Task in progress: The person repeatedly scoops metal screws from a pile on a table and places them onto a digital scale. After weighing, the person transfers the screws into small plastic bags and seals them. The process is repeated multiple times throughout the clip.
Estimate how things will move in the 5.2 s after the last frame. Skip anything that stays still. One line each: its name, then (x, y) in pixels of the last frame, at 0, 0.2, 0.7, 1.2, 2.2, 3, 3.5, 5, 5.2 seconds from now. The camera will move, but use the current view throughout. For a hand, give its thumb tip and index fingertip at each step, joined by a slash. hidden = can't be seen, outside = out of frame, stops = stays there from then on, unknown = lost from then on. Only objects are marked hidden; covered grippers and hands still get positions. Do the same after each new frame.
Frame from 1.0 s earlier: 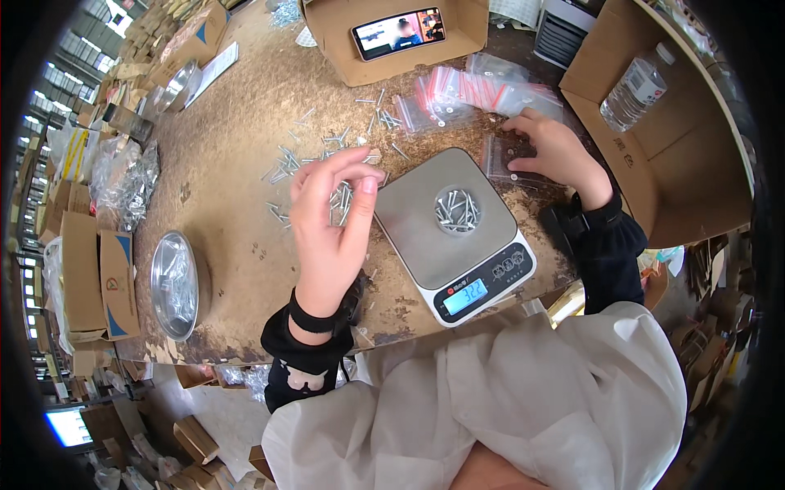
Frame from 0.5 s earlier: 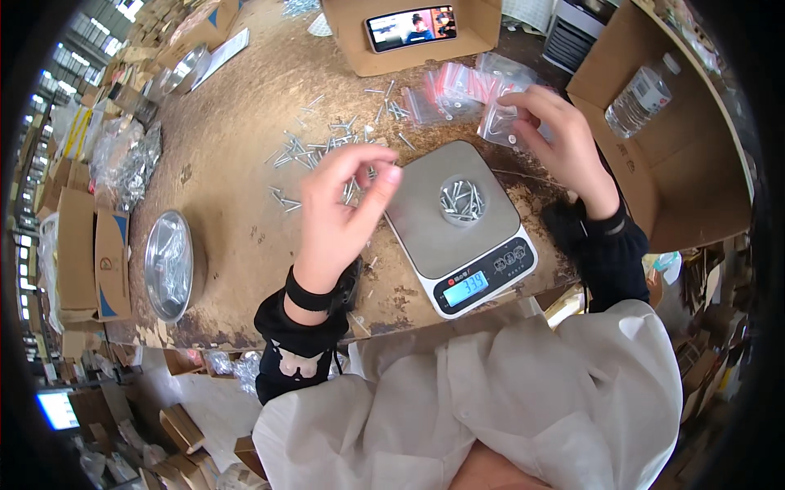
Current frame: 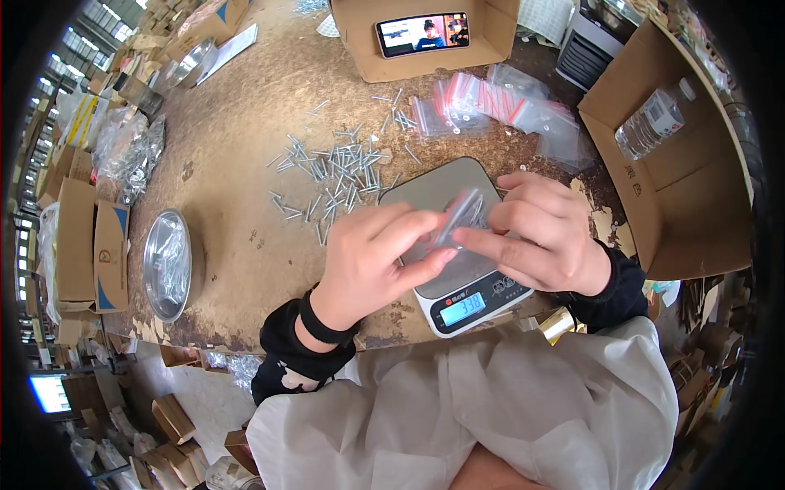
small clear zip bag with red seal: (461, 220) (469, 227) (456, 255) (442, 283) (410, 257) (462, 270) (467, 276) (442, 224) (408, 229)
small round grey cup: (472, 216) (472, 216) (472, 216) (472, 216) (472, 216) (498, 269) (501, 276) hidden (473, 220)
small batch of silver screws: (464, 220) (464, 220) (464, 220) (464, 220) (464, 220) (487, 262) (471, 274) (439, 232) (404, 243)
left hand: (443, 250)/(439, 226) (442, 250)/(436, 234) (465, 296)/(465, 284) (434, 253)/(437, 267) (437, 270)/(436, 211) (489, 299)/(487, 256) (499, 308)/(506, 256) (418, 258)/(415, 245) (390, 248)/(386, 239)
right hand: (494, 254)/(464, 232) (493, 257)/(461, 235) (477, 272)/(465, 274) (477, 289)/(471, 278) (479, 287)/(459, 234) (484, 296)/(456, 185) (493, 315)/(454, 207) (461, 226)/(475, 200) (455, 31)/(454, 20)

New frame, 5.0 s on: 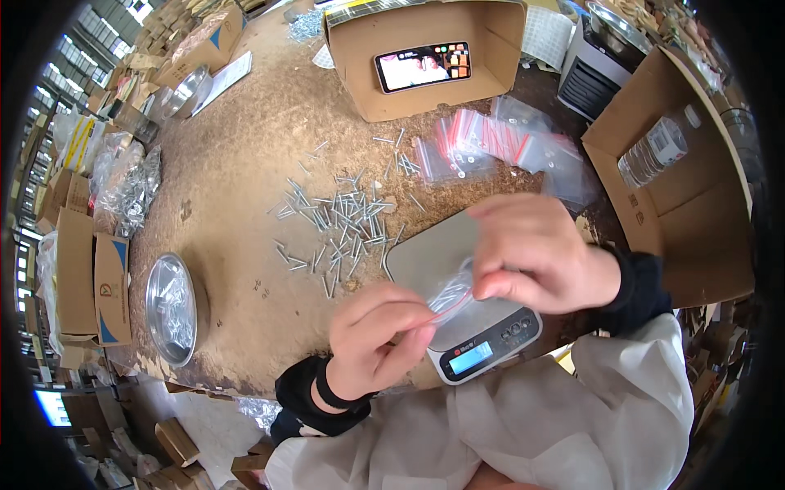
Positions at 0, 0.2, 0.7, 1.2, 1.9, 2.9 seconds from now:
small clear zip bag with red seal: (451, 294) (418, 299) (432, 308) (435, 307) (432, 293) (419, 293)
small batch of silver screws: (448, 298) (412, 309) (426, 308) (428, 304) (424, 295) (414, 292)
left hand: (427, 324)/(424, 313) (400, 318)/(395, 310) (415, 326)/(414, 318) (418, 328)/(418, 315) (411, 322)/(409, 311) (396, 319)/(389, 310)
right hand: (471, 300)/(484, 271) (457, 68)/(455, 54) (433, 52)/(439, 43) (444, 51)/(440, 36) (450, 61)/(451, 39) (441, 42)/(440, 37)

